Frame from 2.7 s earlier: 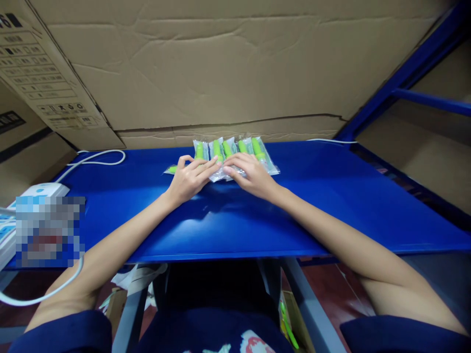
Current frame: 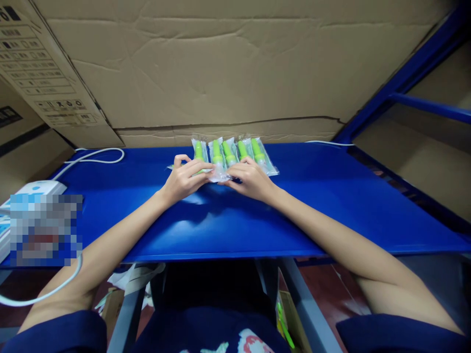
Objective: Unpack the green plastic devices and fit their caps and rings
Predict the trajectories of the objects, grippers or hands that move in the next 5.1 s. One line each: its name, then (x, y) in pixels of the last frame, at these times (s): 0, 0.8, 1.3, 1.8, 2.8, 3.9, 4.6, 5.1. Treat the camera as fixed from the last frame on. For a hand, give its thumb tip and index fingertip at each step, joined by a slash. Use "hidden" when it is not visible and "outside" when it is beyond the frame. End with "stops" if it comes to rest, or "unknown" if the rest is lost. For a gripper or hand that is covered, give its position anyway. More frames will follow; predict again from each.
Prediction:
green device with clear cap: (199, 172) (202, 168) hidden hidden (183, 149) (179, 157) stops
clear plastic bag with card: (208, 174) (209, 171) (210, 166) (209, 154) (181, 153) (178, 160) stops
bagged green device: (261, 157) (261, 157) (261, 157) (261, 157) (261, 157) (247, 159) stops
left hand: (212, 178)/(210, 177) (202, 175)/(203, 161) (196, 160)/(192, 139) (200, 161)/(200, 141) (182, 156)/(179, 157) (193, 169)/(197, 162) (191, 162)/(198, 160) (193, 167)/(192, 161)
right hand: (221, 181)/(225, 182) (220, 182)/(219, 160) (228, 165)/(235, 174) (230, 161)/(230, 167) (266, 144)/(265, 143) (242, 162)/(245, 152) (253, 152)/(252, 156) (254, 153)/(253, 156)

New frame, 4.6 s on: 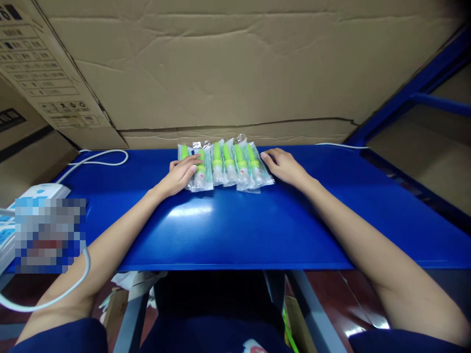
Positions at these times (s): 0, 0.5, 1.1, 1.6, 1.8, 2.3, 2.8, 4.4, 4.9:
green device with clear cap: (183, 161) (183, 159) (181, 164) (168, 164) (169, 157) (232, 171) (237, 159) (159, 170) hidden
clear plastic bag with card: (183, 164) (182, 161) (180, 168) (167, 167) (169, 161) (230, 174) (234, 160) (312, 162) (306, 170)
left hand: (196, 166)/(204, 163) (198, 171)/(198, 164) (186, 171)/(181, 158) (167, 167)/(161, 152) (166, 160)/(165, 146) (227, 170)/(223, 164) (193, 140)/(196, 157) (162, 146)/(157, 143) unknown
right hand: (261, 155)/(260, 158) (262, 157)/(260, 159) (261, 158)/(258, 159) (260, 159)/(257, 159) (262, 154)/(259, 149) (250, 167)/(237, 153) (258, 164)/(249, 150) (288, 162)/(320, 148) (281, 156)/(299, 147)

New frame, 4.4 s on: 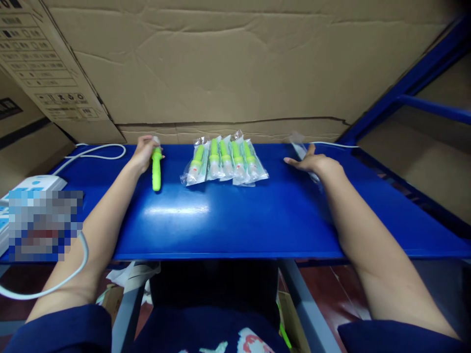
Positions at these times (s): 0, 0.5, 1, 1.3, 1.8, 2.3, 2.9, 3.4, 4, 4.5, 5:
green device with clear cap: (157, 164) hidden hidden hidden (167, 163) stops
green device with clear cap: (197, 161) (197, 161) (198, 160) (204, 161) (230, 176) (245, 159) (240, 164) (183, 129) (182, 162) (189, 161) (183, 161)
clear plastic bag with card: (305, 159) (299, 166) (298, 166) (300, 166) (307, 166) stops
clear plastic bag with card: (197, 163) (197, 163) (200, 163) (206, 163) (231, 179) (244, 164) (239, 168) (248, 150) (304, 155) (324, 163) (326, 165)
right hand: (283, 159)/(314, 146) (276, 153)/(294, 144) (275, 152)/(286, 145) (273, 149)/(279, 146) (217, 189)/(210, 160) (247, 154)/(237, 146) (240, 163)/(228, 155) (256, 151)/(252, 147) (291, 143)/(311, 131) (314, 148)/(328, 147) (235, 169)/(225, 162)

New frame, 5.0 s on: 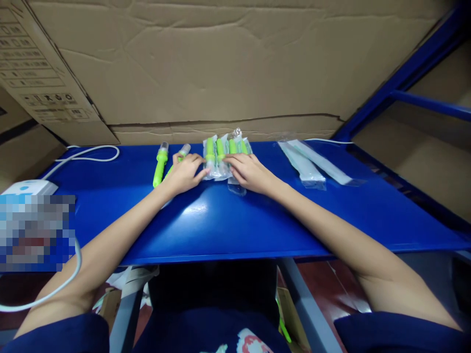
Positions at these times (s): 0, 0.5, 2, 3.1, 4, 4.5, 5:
green device with clear cap: (221, 154) (221, 154) (223, 157) (221, 157) (216, 156) (172, 149) (175, 165)
left hand: (207, 169)/(205, 164) (210, 173)/(207, 175) (226, 187)/(217, 186) (217, 179)/(206, 179) (218, 160)/(209, 152) (143, 105)/(167, 112) (168, 132)/(177, 132)
right hand: (231, 169)/(221, 162) (231, 173)/(217, 167) (226, 170)/(220, 180) (220, 184)/(211, 175) (228, 175)/(220, 150) (225, 180)/(217, 167) (226, 181)/(217, 169)

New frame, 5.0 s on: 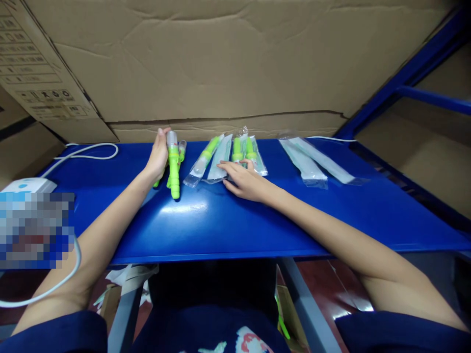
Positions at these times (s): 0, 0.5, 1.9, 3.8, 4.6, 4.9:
green device with clear cap: (206, 156) (206, 156) (206, 152) (197, 145) (202, 153) (202, 153)
green device with clear cap: (174, 164) (183, 163) hidden (179, 153) stops
clear plastic bag with card: (204, 161) (204, 161) (204, 154) (293, 147) (290, 145) (290, 145)
left hand: (166, 130)/(176, 130) (191, 163)/(194, 145) (201, 163)/(196, 163) (198, 148)/(190, 142) (204, 184)/(209, 174) (211, 163)/(212, 164)
right hand: (225, 179)/(216, 167) (225, 181)/(216, 168) (224, 180)/(216, 174) (292, 155)/(306, 152) (236, 164)/(232, 157) (238, 163)/(230, 149)

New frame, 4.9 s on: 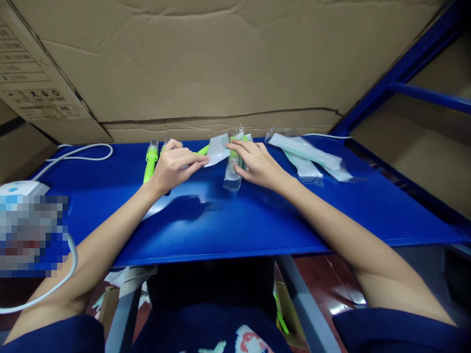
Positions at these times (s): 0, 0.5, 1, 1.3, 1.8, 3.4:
green device with clear cap: (199, 153) (200, 159) (197, 159) (175, 145) (175, 169) (174, 170)
clear plastic bag with card: (216, 150) (284, 105) (302, 144) (305, 147) (315, 157) (315, 157)
bagged green device: (247, 141) (247, 141) (247, 141) (247, 141) (247, 141) (247, 162)
left hand: (207, 162)/(208, 163) (194, 167)/(193, 151) (188, 165)/(189, 151) (169, 123)/(157, 115) (194, 153)/(195, 148) (245, 158)/(254, 155)
right hand: (234, 162)/(226, 148) (290, 111)/(287, 114) (298, 145)/(302, 139) (292, 142)/(299, 139) (260, 140)/(264, 144) (260, 190)/(262, 195)

